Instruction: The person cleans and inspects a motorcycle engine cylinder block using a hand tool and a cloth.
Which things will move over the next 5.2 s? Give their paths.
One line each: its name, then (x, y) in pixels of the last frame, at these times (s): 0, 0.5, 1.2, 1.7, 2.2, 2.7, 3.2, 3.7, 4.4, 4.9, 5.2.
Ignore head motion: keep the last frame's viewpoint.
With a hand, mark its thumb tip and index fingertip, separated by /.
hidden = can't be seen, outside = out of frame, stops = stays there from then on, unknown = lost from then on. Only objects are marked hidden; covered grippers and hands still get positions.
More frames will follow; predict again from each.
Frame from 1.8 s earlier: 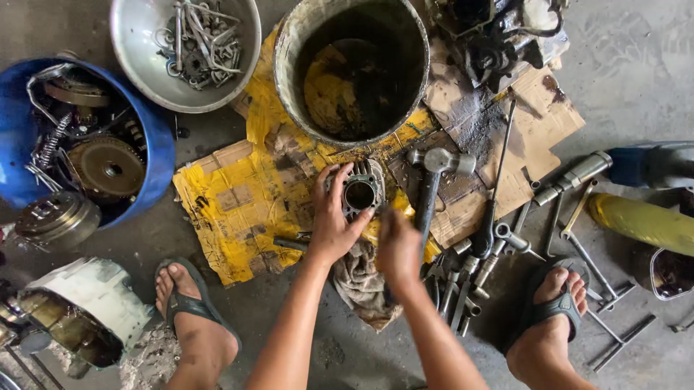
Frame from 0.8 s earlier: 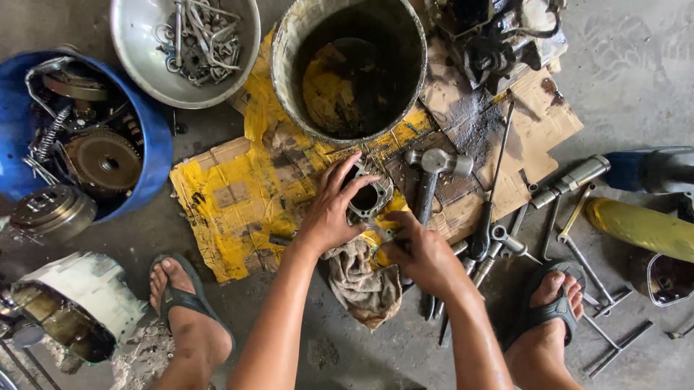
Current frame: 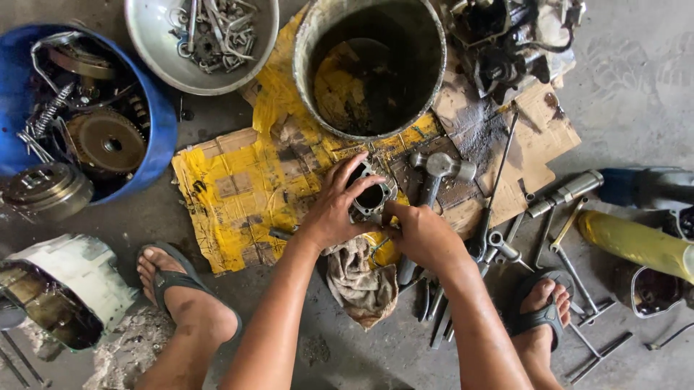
scraper blade with blue-black handle: (425, 238) (440, 214) (439, 199) (441, 193) (441, 204) (441, 197) (436, 197) (436, 200) (440, 223) (419, 239) (405, 254)
left hand: (382, 231)/(384, 179) (390, 226)/(381, 178) (392, 214)/(375, 177) (394, 214)/(377, 178) (394, 215)/(375, 177) (396, 210)/(373, 174) (393, 210)/(372, 177) (388, 202)/(370, 176) (391, 209)/(371, 176) (366, 212)/(370, 176) (365, 212)/(370, 175)
right hand: (393, 233)/(386, 212) (377, 223)/(384, 216) (380, 218)/(384, 212) (377, 216)/(388, 214) (381, 211)/(391, 207) (382, 201)/(387, 210) (385, 200)/(385, 206) (402, 207)/(393, 204) (400, 208)/(412, 208) (387, 199)/(395, 202) (383, 220)/(393, 227)

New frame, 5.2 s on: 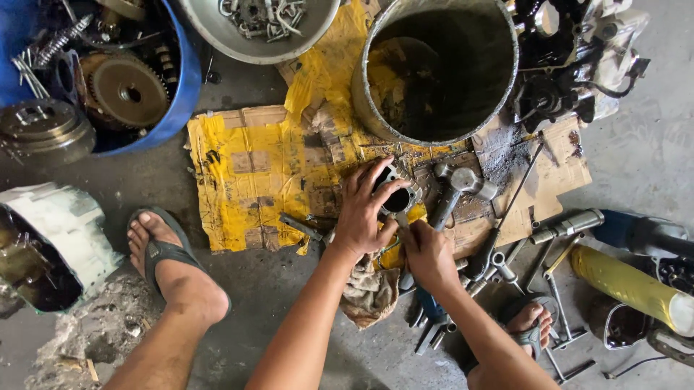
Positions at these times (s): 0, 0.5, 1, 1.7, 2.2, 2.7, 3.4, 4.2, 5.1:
scraper blade with blue-black handle: (421, 264) (435, 257) (440, 256) (447, 245) (451, 239) (447, 248) (438, 245) (436, 239) (433, 243)
left hand: (391, 218)/(404, 182) (403, 243)/(400, 183) (407, 233)/(418, 189) (413, 228)/(414, 194) (415, 221)/(413, 191) (401, 234)/(408, 183) (408, 233)/(416, 188) (409, 231)/(420, 190) (408, 231)/(414, 193)
right hand: (404, 228)/(410, 235) (413, 234)/(415, 230) (411, 239)/(408, 232) (414, 236)/(412, 223) (420, 233)/(415, 215) (418, 244)/(423, 224) (415, 248)/(408, 228) (410, 242)/(406, 230) (407, 242)/(403, 231)

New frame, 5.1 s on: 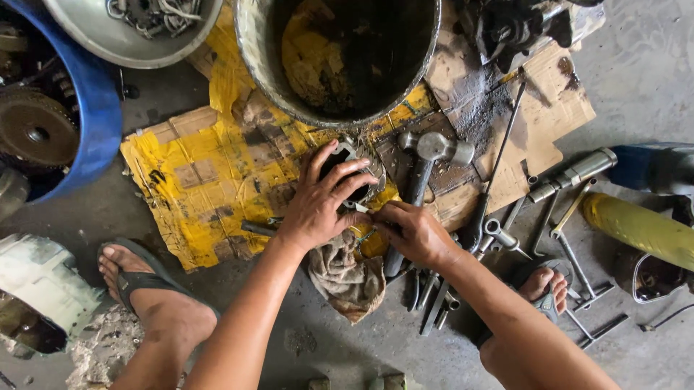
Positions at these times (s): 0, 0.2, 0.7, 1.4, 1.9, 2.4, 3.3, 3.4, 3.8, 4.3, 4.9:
left hand: (374, 219)/(373, 176) (372, 219)/(372, 179) (373, 221)/(373, 179) (372, 218)/(372, 178) (370, 218)/(371, 179) (372, 219)/(371, 180) (372, 216)/(372, 180) (367, 223)/(373, 183) (371, 211)/(369, 178) (370, 220)/(372, 182) (378, 205)/(369, 181)
right hand: (379, 230)/(374, 218) (382, 229)/(374, 215) (379, 227)/(378, 219) (378, 227)/(377, 216) (377, 228)/(377, 220) (380, 227)/(378, 217) (380, 227)/(378, 215) (381, 230)/(378, 219) (379, 225)/(379, 215) (379, 231)/(376, 220) (385, 218)/(386, 208)

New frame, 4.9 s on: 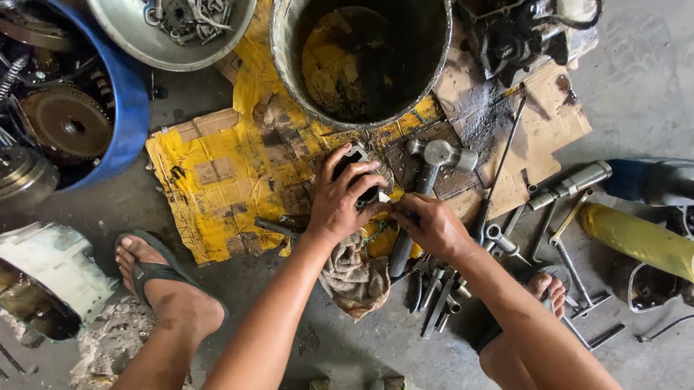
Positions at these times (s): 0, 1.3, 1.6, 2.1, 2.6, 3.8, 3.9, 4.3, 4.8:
scraper blade with blue-black handle: (425, 222) (427, 214) (427, 208) (448, 224) (417, 251) (405, 244) (404, 243) (401, 242) (406, 240)
left hand: (389, 205)/(381, 181) (392, 204)/(381, 181) (391, 197)/(379, 180) (394, 214)/(370, 165) (379, 215)/(383, 172) (385, 145)/(370, 146) stops
right hand: (395, 218)/(396, 208) (397, 216)/(395, 205) (400, 208)/(397, 197) (437, 174)/(438, 179) (397, 227)/(401, 230) (383, 208)/(390, 210) (380, 213)/(385, 209) (380, 206)/(385, 208) (378, 211)/(384, 206)

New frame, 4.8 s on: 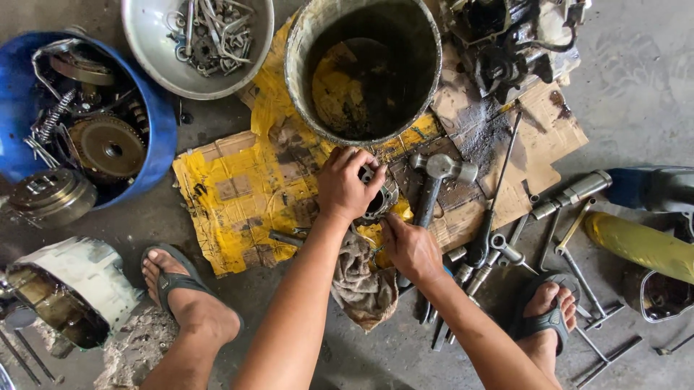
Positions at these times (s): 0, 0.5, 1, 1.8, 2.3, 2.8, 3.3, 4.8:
scraper blade with blue-black handle: (410, 255) (408, 254) (403, 259) (396, 263) (395, 266) (397, 261) stops
right hand: (383, 228)/(388, 223) (384, 226)/(388, 223) (380, 225)/(387, 227) (379, 227)/(387, 236) (373, 229)/(382, 236) (381, 221)/(387, 229) stops

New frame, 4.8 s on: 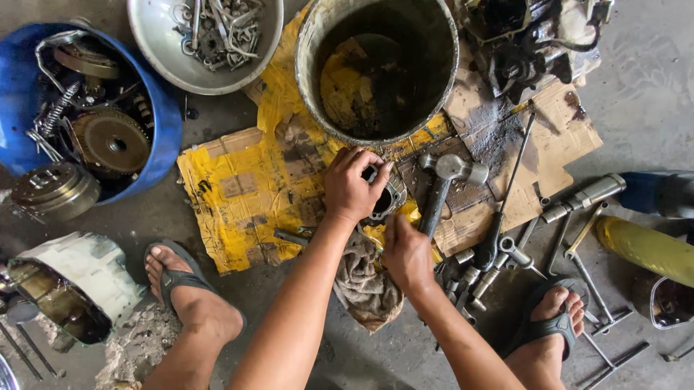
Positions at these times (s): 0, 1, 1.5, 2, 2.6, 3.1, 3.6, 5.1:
scraper blade with blue-black handle: (404, 262) (431, 258) (417, 255) (423, 252) (428, 246) (432, 246) (435, 249) (443, 240)
left hand: (389, 162)/(375, 166) (392, 196)/(383, 175) (401, 238)/(395, 182) (396, 232)/(398, 188) (394, 227)/(392, 194) (399, 228)/(399, 187) (392, 230)/(397, 193) (401, 225)/(393, 195)
right hand: (389, 221)/(396, 231) (437, 216)/(426, 207) (404, 250)/(407, 220) (401, 244)/(393, 227) (403, 240)/(399, 226) (407, 240)/(403, 227) (402, 242)/(398, 228) (409, 234)/(405, 222)

